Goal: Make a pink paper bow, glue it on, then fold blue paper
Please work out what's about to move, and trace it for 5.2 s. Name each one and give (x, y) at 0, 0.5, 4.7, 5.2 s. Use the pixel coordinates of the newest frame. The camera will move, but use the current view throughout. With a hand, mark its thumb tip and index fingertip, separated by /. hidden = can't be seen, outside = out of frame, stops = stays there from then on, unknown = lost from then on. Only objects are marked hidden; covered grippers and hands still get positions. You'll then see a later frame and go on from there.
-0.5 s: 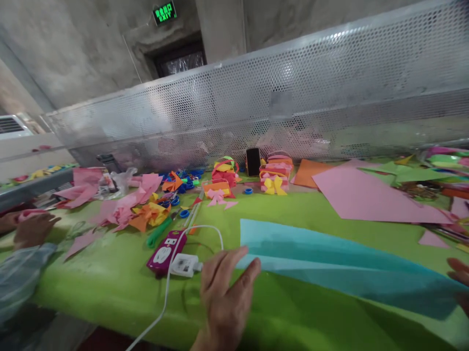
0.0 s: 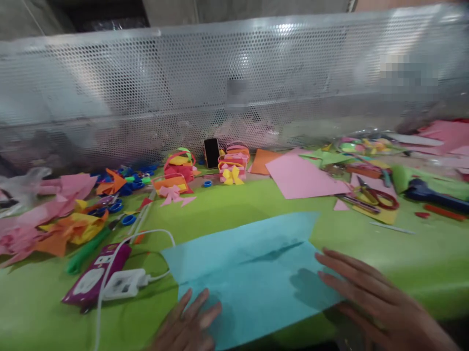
light blue paper sheet: (249, 275) (250, 280) (249, 259) (255, 264)
right hand: (345, 296)/(320, 274) (320, 268)/(309, 265) (292, 321)/(279, 288) (294, 318)/(279, 288)

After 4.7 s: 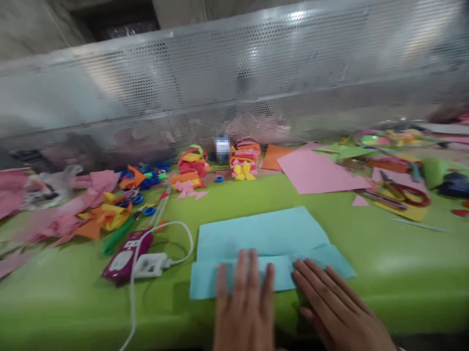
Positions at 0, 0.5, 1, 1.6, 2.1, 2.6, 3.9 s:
light blue paper sheet: (262, 249) (269, 254) (284, 244) (268, 263) (266, 268) (267, 255) (266, 259)
left hand: (280, 314)/(276, 270) (206, 322)/(214, 292) (285, 315)/(274, 267) (247, 258)/(253, 245) (251, 320)/(254, 281) (228, 289)/(228, 283) (222, 264)/(212, 269)
right hand: (305, 307)/(292, 277) (307, 305)/(293, 276) (313, 306)/(292, 283) (321, 312)/(304, 283) (346, 300)/(308, 276) (333, 260)/(333, 266) (323, 243)/(332, 258)

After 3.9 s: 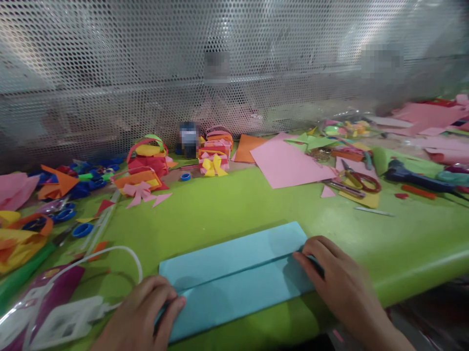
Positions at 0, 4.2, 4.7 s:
right hand: (298, 250)/(306, 263) (290, 315)/(274, 282) (283, 258)/(280, 251)

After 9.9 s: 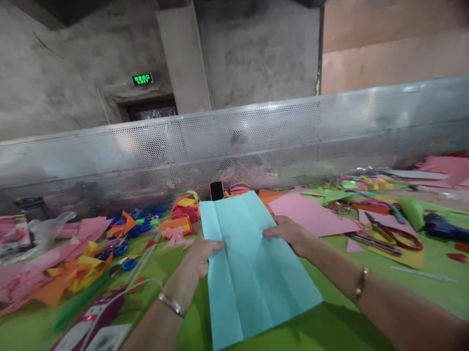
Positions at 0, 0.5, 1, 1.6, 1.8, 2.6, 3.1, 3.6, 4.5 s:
light blue paper sheet: (251, 261) (245, 254) (238, 218) (238, 219) (235, 230) (254, 252) (241, 221) (260, 303) (263, 318)
left hand: (229, 245)/(227, 235) (223, 241)/(221, 233) (226, 242)/(223, 235) (209, 214)/(219, 218) (213, 219)/(212, 220) (226, 233)/(226, 224) (209, 218)/(214, 209) (214, 350)/(233, 347) outside
right hand: (263, 237)/(254, 222) (268, 229)/(252, 213) (260, 228)/(259, 227) (264, 220)/(282, 226) (263, 228)/(275, 228) (269, 212)/(267, 205) (274, 207)/(276, 211) (327, 313)/(313, 320) (332, 348)/outside

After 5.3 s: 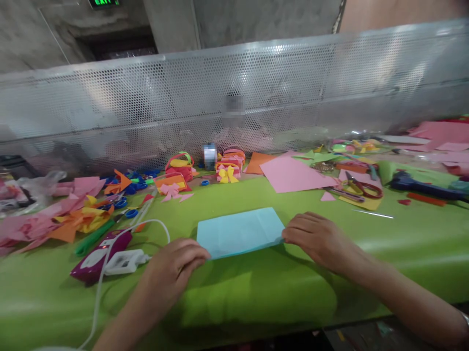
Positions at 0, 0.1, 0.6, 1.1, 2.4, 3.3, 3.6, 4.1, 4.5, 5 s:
light blue paper sheet: (240, 233) (239, 236) (242, 242) (243, 243) (245, 243) (244, 242) (244, 242) stops
left hand: (202, 256)/(208, 262) (203, 259)/(209, 267) (200, 273)/(213, 273) (195, 289)/(217, 275) (249, 236)/(241, 223) (248, 236)/(236, 218) (247, 237)/(235, 219) (241, 235)/(235, 218) (241, 234)/(235, 218) (245, 232)/(238, 217)
right hand: (289, 235)/(286, 244) (288, 242)/(287, 252) (290, 260)/(281, 262) (283, 266)/(288, 269) (308, 269)/(280, 260) (271, 238)/(258, 234) (250, 233)/(242, 219) (256, 232)/(256, 221) (280, 223)/(277, 212) (317, 236)/(309, 237)

